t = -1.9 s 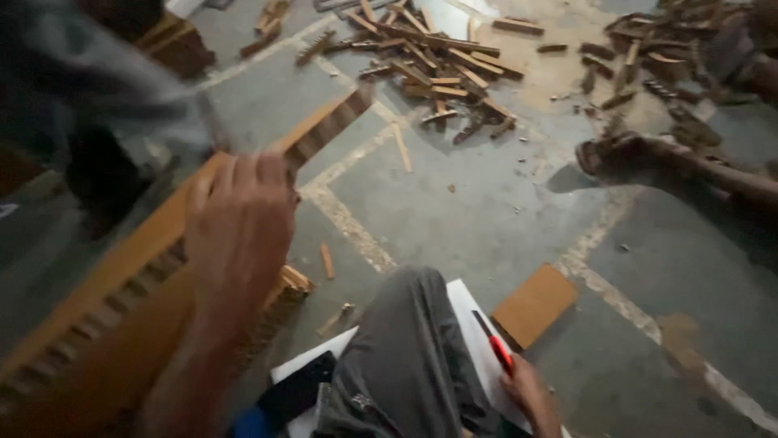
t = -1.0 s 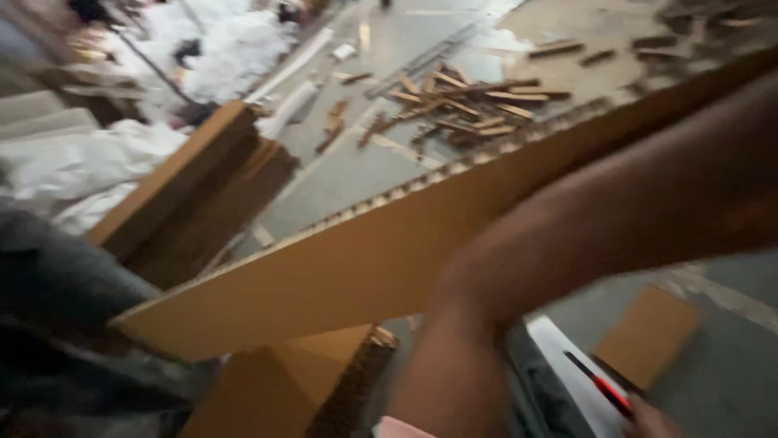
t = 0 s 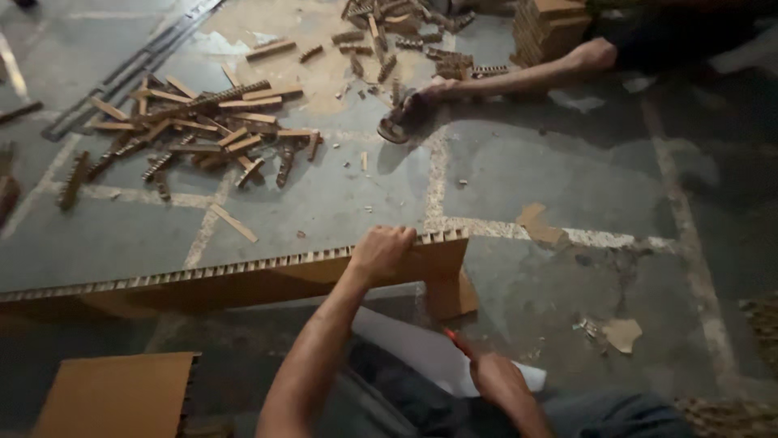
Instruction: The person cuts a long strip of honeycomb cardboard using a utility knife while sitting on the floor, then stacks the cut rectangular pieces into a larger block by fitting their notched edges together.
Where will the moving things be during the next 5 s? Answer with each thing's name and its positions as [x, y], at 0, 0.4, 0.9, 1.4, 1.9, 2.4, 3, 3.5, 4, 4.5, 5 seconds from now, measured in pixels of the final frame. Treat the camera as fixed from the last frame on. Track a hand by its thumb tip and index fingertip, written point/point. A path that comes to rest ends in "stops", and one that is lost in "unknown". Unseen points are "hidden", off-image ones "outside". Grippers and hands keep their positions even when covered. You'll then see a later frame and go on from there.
long honeycomb cardboard strip: [231, 290] [242, 285] [245, 279] [245, 267] [224, 281] [225, 283] [215, 278] [219, 282] [221, 284] [200, 276] [203, 275]
red utility knife: [459, 343] [478, 275] [470, 266] [466, 255] [460, 262] [460, 260] [460, 253] [460, 303] [483, 299] [510, 278] [578, 283]
thin cardboard offcut: hidden hidden hidden hidden hidden hidden hidden [459, 252] [459, 252] [531, 277] [577, 258]
left hand: [410, 254]/[406, 241] [424, 244]/[415, 233] [430, 247]/[421, 233] [427, 235]/[419, 224] [437, 242]/[432, 236] [438, 234]/[443, 224] [441, 228]/[443, 223] [442, 233]/[437, 230] [435, 232]/[436, 227] [446, 231]/[442, 223] [448, 225]/[442, 221]
right hand: [479, 365]/[458, 338] [478, 309]/[486, 274] [470, 298]/[475, 264] [460, 284]/[468, 255] [452, 292]/[464, 263] [455, 288]/[464, 260] [461, 293]/[465, 256] [461, 314]/[459, 308] [479, 307]/[487, 300] [495, 276]/[514, 263] [566, 261]/[564, 270]

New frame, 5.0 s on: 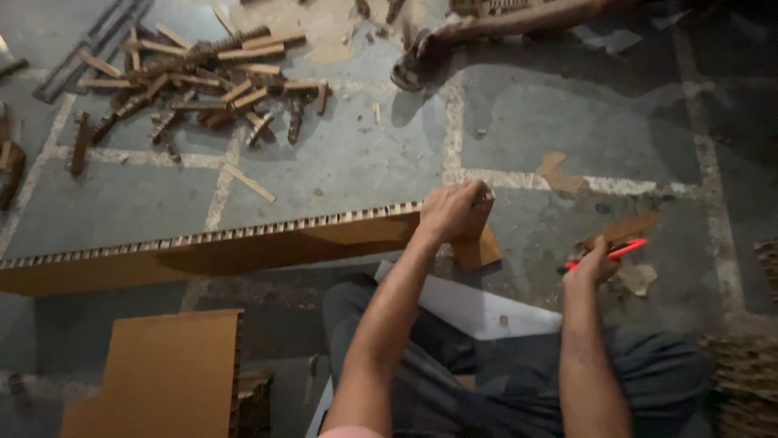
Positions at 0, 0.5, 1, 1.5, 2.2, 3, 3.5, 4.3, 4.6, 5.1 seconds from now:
long honeycomb cardboard strip: [237, 251] [248, 250] [239, 254] [278, 234] [301, 247] [276, 248] [228, 260] [306, 243] [310, 240] [319, 236]
red utility knife: [614, 253] [525, 133] [670, 186] [528, 233] [481, 229] [474, 274] [555, 253] [497, 217] [491, 212] [485, 219]
thin cardboard offcut: [622, 230] [472, 183] [256, 116] stops
rectangular cardboard piece: hidden hidden hidden hidden hidden hidden [601, 154] [643, 135] stops
left hand: [489, 197]/[481, 192] [485, 202]/[479, 192] [485, 206]/[475, 200] [429, 197]/[424, 190] [450, 215]/[442, 199] [440, 199]/[439, 193] [390, 218]/[391, 210] [447, 206]/[440, 194] [446, 206]/[437, 192] [440, 206]/[434, 196]
right hand: [603, 230]/[599, 239] [502, 148]/[508, 118] [673, 182]/[655, 176] [522, 259]/[538, 230] [482, 260]/[485, 228] [477, 288]/[480, 271] [540, 267]/[562, 239] [494, 250]/[502, 218] [489, 244]/[497, 212] [483, 254]/[489, 219]

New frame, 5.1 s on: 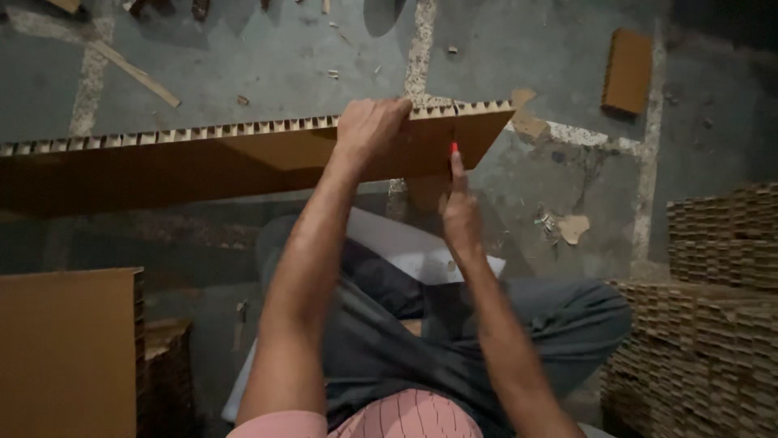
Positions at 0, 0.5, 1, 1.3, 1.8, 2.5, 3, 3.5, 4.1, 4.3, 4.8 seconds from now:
long honeycomb cardboard strip: [249, 161] [176, 179] [197, 180] [210, 178] [246, 182] [231, 164] [220, 179] [223, 173] [234, 176] [224, 175] [215, 174]
red utility knife: [453, 152] [492, 192] [455, 161] [450, 154] [440, 152] [471, 182] [469, 163] [446, 157] [440, 166] [430, 213] [427, 199]
rectangular cardboard piece: hidden [511, 85] [579, 58] stops
rectangular cardboard piece: hidden hidden hidden hidden hidden [589, 36] [615, 31] stops
left hand: [406, 133]/[398, 120] [384, 127]/[381, 114] [407, 136]/[398, 118] [412, 135]/[401, 119] [401, 125]/[395, 118] [393, 122]/[389, 106] [413, 132]/[412, 116] [411, 137]/[410, 116] [409, 133]/[411, 120] [410, 132]/[409, 118] [407, 120]/[410, 111]
right hand: [447, 192]/[459, 153] [486, 203]/[505, 176] [447, 194]/[465, 157] [444, 191]/[457, 151] [437, 196]/[448, 153] [462, 201]/[483, 175] [457, 197]/[479, 165] [441, 193]/[453, 157] [433, 202]/[441, 168] [428, 231]/[432, 203] [429, 217]/[431, 213]

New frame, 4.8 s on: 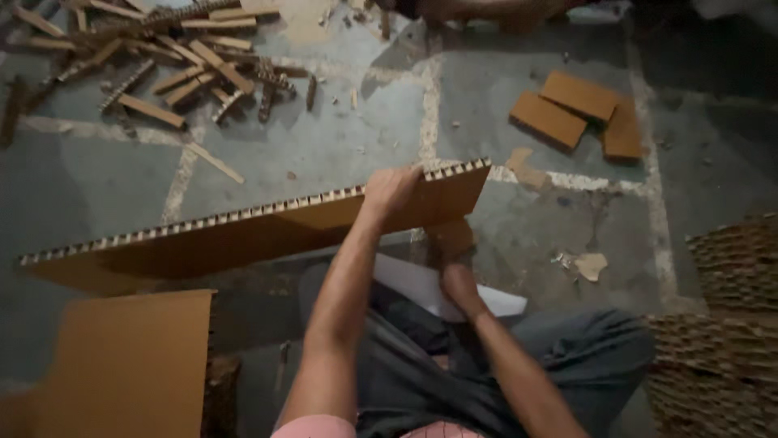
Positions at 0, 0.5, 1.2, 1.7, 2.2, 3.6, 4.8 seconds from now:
long honeycomb cardboard strip: [261, 234] [266, 246] [258, 247] [283, 237] [284, 234] [294, 236] [280, 230]
red utility knife: [440, 253] [444, 265] [480, 257] [495, 242] [444, 207] [460, 226] [439, 266]
left hand: [414, 183]/[416, 176] [419, 197]/[416, 185] [366, 210]/[361, 202] [405, 202]/[395, 190] [405, 200]/[397, 186] [404, 201]/[397, 190] [408, 187]/[405, 178]
right hand: [443, 269]/[445, 266] [444, 280]/[444, 262] [478, 273]/[484, 246] [485, 263]/[502, 236] [445, 238]/[449, 204] [455, 252]/[469, 220] [440, 275]/[440, 268]

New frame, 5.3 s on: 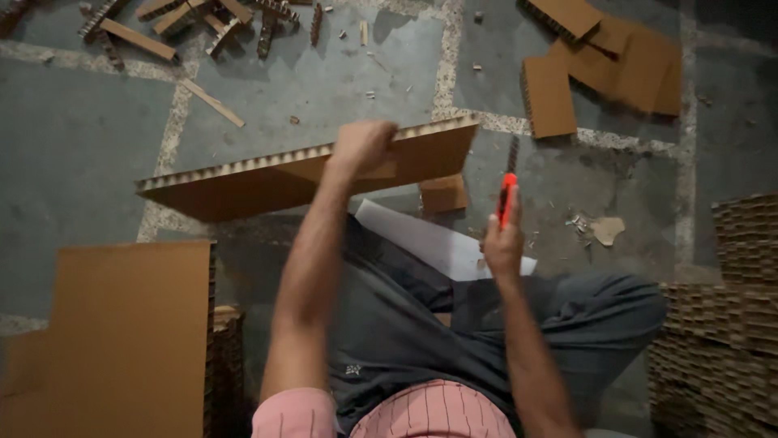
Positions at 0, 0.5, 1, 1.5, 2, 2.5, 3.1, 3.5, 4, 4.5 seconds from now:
long honeycomb cardboard strip: [310, 176] [330, 170] [335, 160] [305, 172] [344, 163] [354, 166] [354, 164] [340, 176] [372, 155] [395, 155]
red utility knife: [507, 197] [451, 161] [453, 140] [457, 197] [497, 183] [450, 159] [445, 205] [446, 214] [519, 181] [457, 159]
rectangular cardboard piece: hidden hidden hidden [485, 159] [566, 189] stops
rectangular cardboard piece: hidden hidden hidden hidden hidden hidden hidden [472, 143] [496, 90] [496, 90]
left hand: [392, 152]/[387, 141] [421, 144]/[415, 130] [421, 130]/[421, 116] [415, 131]/[411, 122] [399, 138]/[407, 130] [413, 139]/[415, 124] [418, 139]/[415, 123] [413, 136]/[418, 126] [387, 141]/[390, 131] [415, 146]/[414, 129]
right hand: [493, 218]/[517, 186] [451, 195]/[458, 159] [449, 171]/[458, 137] [454, 204]/[455, 173] [489, 199]/[509, 169] [449, 193]/[457, 157] [441, 211]/[442, 176] [445, 230]/[445, 203] [505, 204]/[529, 170] [454, 191]/[465, 154]

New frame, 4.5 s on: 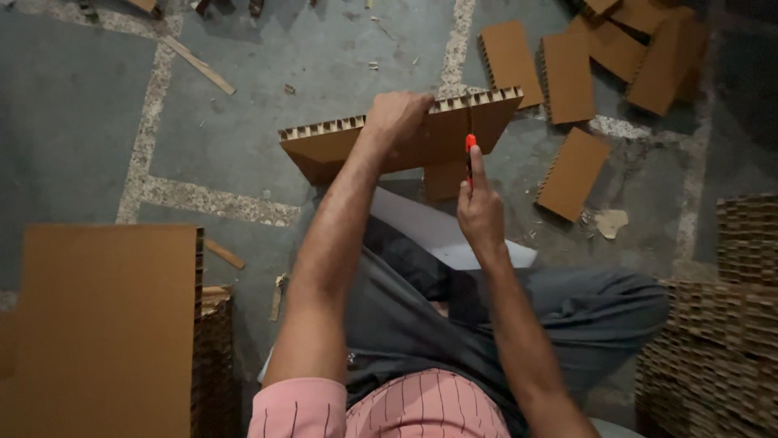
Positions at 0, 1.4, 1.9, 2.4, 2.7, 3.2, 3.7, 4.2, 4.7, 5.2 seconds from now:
long honeycomb cardboard strip: [401, 137] [382, 155] [419, 148] [450, 136] [447, 136] [448, 144] [438, 152] [462, 142] stops
red utility knife: [470, 147] [471, 200] [527, 178] [490, 153] [488, 143] [465, 206] [538, 189] [502, 171] [478, 159] [475, 149]
rectangular cardboard piece: hidden [505, 148] [689, 173] stops
rectangular cardboard piece: hidden hidden hidden hidden hidden hidden [615, 106] [642, 128] stops
left hand: [423, 128]/[423, 109] [423, 114]/[428, 106] [401, 150]/[405, 135] [442, 116]/[445, 108] [440, 118]/[442, 112] [437, 119]/[439, 116] [462, 130]/[464, 118] [442, 128]/[441, 118] stops
right hand: [464, 182]/[480, 143] [476, 201]/[480, 180] [511, 201]/[540, 167] [483, 190]/[499, 150] [481, 181]/[496, 141] [457, 225]/[461, 209] [519, 203]/[545, 176] [493, 198]/[515, 161] [474, 194]/[488, 157] [470, 185]/[484, 144]

